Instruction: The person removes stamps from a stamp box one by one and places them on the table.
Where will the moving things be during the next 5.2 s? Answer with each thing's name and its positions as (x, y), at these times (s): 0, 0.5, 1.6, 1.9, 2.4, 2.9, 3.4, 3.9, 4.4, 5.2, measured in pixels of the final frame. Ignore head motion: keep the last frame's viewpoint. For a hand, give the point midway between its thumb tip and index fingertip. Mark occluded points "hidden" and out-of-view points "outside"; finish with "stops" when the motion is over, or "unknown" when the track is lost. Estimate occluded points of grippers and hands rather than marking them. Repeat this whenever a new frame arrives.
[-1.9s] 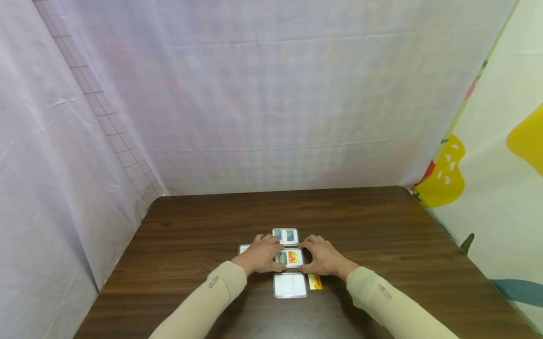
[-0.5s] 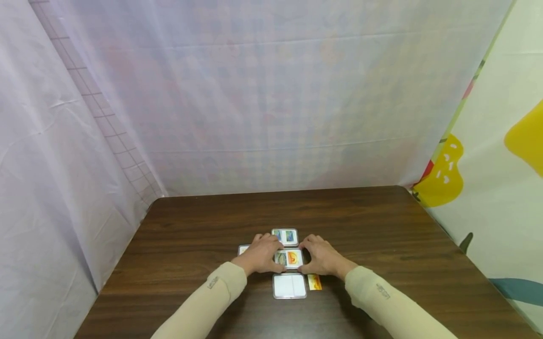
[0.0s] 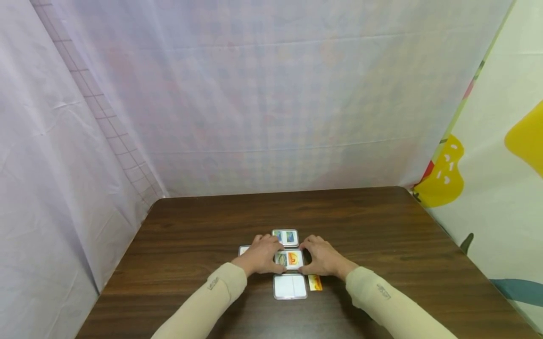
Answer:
clear plastic lid: (288, 258) (288, 258) (280, 256) (273, 253) (262, 250) (238, 246) (216, 249) (208, 253) stops
left hand: (292, 257) (292, 257) (282, 250) (278, 248) (268, 246) (244, 245) (222, 248) (214, 252) (213, 252) (235, 237)

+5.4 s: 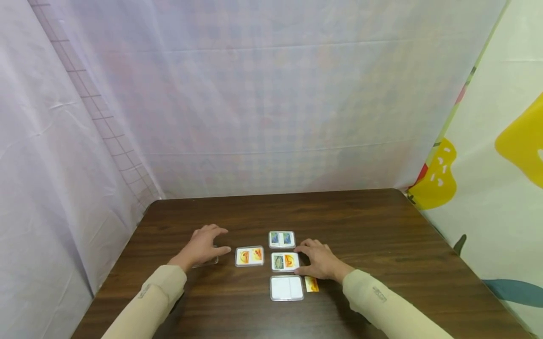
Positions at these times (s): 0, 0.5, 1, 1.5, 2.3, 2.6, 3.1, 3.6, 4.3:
left hand: (238, 238) (260, 239) (279, 245) (285, 250) (286, 253) (285, 253) (285, 254) (285, 254) (285, 250)

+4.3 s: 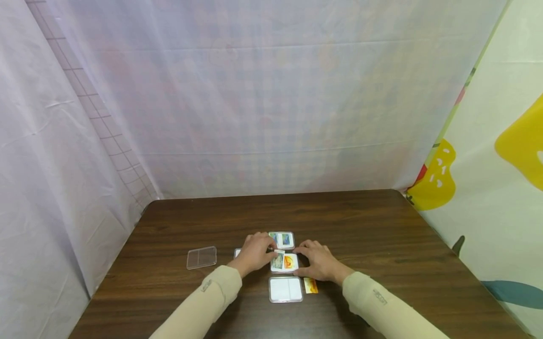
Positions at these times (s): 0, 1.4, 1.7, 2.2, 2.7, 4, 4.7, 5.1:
green stamp: (279, 259) (278, 254) (275, 253) (262, 256) (239, 271) (218, 288) stops
left hand: (284, 250) (282, 247) (279, 247) (267, 249) (244, 263) (225, 278) (227, 275) (238, 269)

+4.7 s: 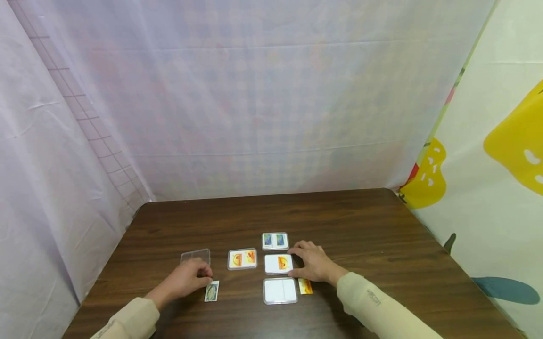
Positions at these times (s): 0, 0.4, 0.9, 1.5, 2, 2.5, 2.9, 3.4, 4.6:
left hand: (221, 277) (232, 271) (246, 259) (262, 252) (274, 251) (282, 252) (285, 253) stops

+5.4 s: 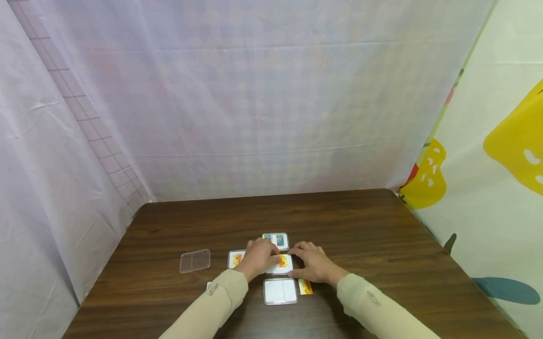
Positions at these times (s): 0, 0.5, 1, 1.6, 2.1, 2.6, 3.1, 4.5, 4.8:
orange and yellow stamp: (283, 261) (283, 260) (283, 260) (282, 257) (279, 254) (271, 252) (261, 252) (223, 282) (223, 290)
left hand: (288, 255) (287, 254) (287, 252) (286, 251) (282, 249) (275, 246) (265, 246) (228, 278) (228, 285)

